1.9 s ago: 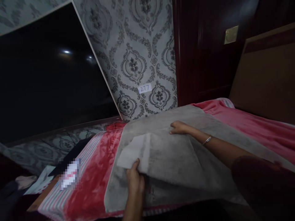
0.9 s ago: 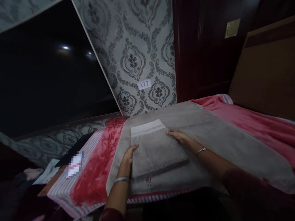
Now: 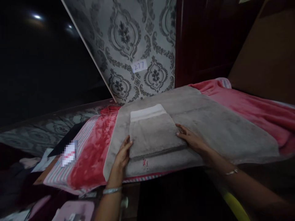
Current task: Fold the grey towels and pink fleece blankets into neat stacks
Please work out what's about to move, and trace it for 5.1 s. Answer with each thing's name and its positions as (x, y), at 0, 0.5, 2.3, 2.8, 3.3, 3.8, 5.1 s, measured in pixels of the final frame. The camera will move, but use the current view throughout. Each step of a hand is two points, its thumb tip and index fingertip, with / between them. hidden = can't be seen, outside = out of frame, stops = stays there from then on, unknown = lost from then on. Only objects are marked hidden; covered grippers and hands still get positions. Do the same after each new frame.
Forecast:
left hand: (133, 143)/(131, 136) (136, 156)/(133, 143) (133, 118)/(132, 120) (132, 121)/(131, 123) (134, 127)/(130, 124) (135, 140)/(129, 133) (151, 137)/(146, 128)
right hand: (175, 134)/(173, 126) (180, 145)/(172, 136) (162, 110)/(163, 114) (164, 113)/(164, 114) (167, 119)/(166, 120) (170, 129)/(171, 126) (157, 136)/(154, 128)

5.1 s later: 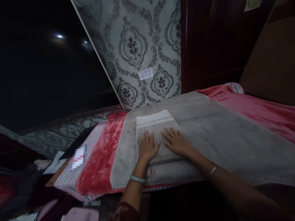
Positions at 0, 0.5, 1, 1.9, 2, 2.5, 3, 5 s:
folded grey towel with white band: (158, 136) (158, 137) (160, 140) (159, 137) (159, 137) (161, 138) (160, 138) (154, 146)
left hand: (159, 143)/(153, 133) (151, 129)/(149, 123) (150, 126)/(143, 123) (163, 143)/(160, 134) (166, 148)/(162, 138) (149, 169)/(142, 158) (168, 167)/(169, 165) (129, 154)/(126, 146)
right hand: (164, 142)/(161, 133) (160, 126)/(158, 121) (157, 125)/(157, 120) (169, 141)/(165, 133) (171, 146)/(166, 138) (191, 148)/(185, 137) (183, 148)/(179, 143) (170, 125)/(169, 121)

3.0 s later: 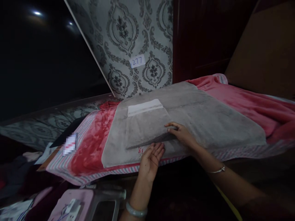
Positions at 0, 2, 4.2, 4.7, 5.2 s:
folded grey towel with white band: (148, 123) (141, 129) (149, 132) (149, 132) (152, 132)
left hand: (153, 145)/(154, 144) (117, 135)/(114, 129) (127, 121)/(124, 117) (145, 120)/(142, 115) (146, 120)/(142, 114)
right hand: (167, 129)/(165, 126) (157, 111)/(157, 107) (171, 114)/(171, 107) (150, 119)/(150, 112) (167, 119)/(168, 111)

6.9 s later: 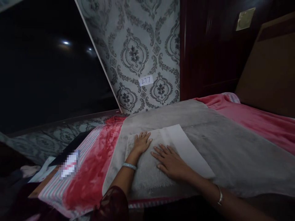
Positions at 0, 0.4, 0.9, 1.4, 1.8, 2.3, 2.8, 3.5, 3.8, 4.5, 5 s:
folded grey towel with white band: (162, 157) (162, 157) (162, 156) (163, 159) (163, 158) (163, 157) (161, 157) (163, 155) (163, 155) (164, 170) (185, 181)
left hand: (152, 139)/(150, 133) (161, 134)/(162, 130) (156, 128)/(156, 129) (158, 138)/(159, 133) (161, 131)/(161, 131) (160, 129)/(161, 131) (143, 146)/(141, 136) (133, 168)/(126, 159) (132, 162)/(127, 154) (126, 154)/(127, 149) (164, 139)/(161, 138)
right hand: (157, 167)/(151, 155) (159, 170)/(152, 156) (163, 179)/(154, 163) (163, 179)/(154, 163) (163, 180)/(154, 162) (163, 179)/(154, 161) (164, 179)/(157, 163) (173, 179)/(162, 169) (176, 201)/(174, 202) (185, 177)/(178, 168) (214, 181)/(209, 174)

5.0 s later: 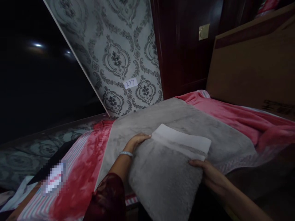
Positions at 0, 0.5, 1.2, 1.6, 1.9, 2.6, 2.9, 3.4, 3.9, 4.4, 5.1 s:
folded grey towel with white band: (169, 169) (182, 171) (153, 143) (153, 141) (153, 147) (153, 147) (153, 148) (154, 149) (154, 149) (156, 149) (155, 151)
left hand: (150, 136)/(148, 136) (159, 145)/(159, 142) (134, 134)/(135, 134) (138, 143)/(136, 140) (137, 149)/(134, 144) (147, 132)/(143, 127) (145, 131)/(138, 128) (142, 132)/(137, 129) (139, 133)/(135, 130) (145, 128)/(145, 124) (138, 134)/(134, 131)
right hand: (188, 162)/(186, 159) (201, 152)/(200, 151) unknown

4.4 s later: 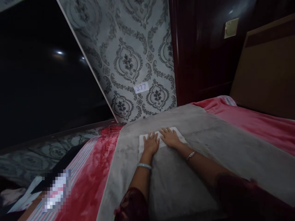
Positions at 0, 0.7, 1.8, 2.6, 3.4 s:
folded grey towel with white band: (171, 167) (170, 169) (170, 169) (174, 173) (174, 172)
left hand: (158, 138)/(156, 134) (149, 146)/(145, 140) (144, 188)/(144, 176) (145, 204)/(137, 187) (151, 210)/(141, 189)
right hand: (162, 135)/(160, 130) (162, 137)/(161, 132) (210, 186)/(201, 167) (227, 200)/(223, 195) (203, 193)/(196, 191)

